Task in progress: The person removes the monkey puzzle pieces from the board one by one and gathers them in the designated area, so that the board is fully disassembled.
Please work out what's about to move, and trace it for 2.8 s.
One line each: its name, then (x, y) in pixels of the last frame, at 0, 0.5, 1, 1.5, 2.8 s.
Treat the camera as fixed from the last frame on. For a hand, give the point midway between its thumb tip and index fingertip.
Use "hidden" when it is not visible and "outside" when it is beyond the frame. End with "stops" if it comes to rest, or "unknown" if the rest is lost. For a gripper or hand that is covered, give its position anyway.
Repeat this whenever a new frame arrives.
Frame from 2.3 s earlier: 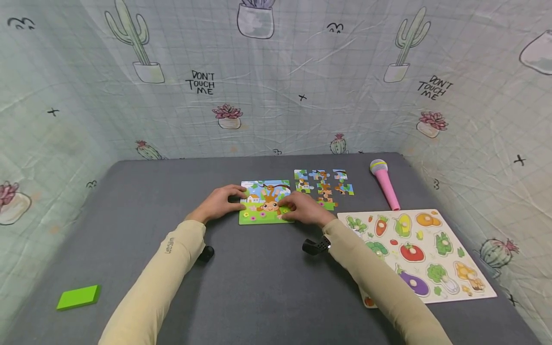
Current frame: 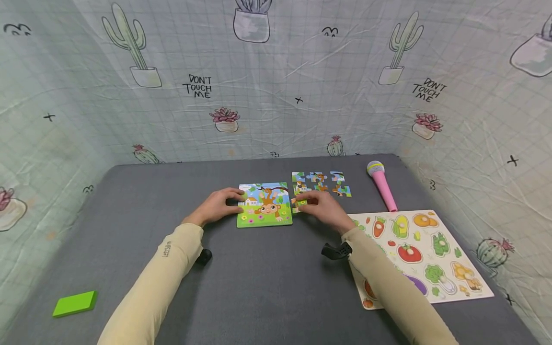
green corner jigsaw piece: (299, 206) (325, 204) (344, 206) stops
right hand: (295, 204) (323, 201) (343, 203) (346, 205) (346, 207)

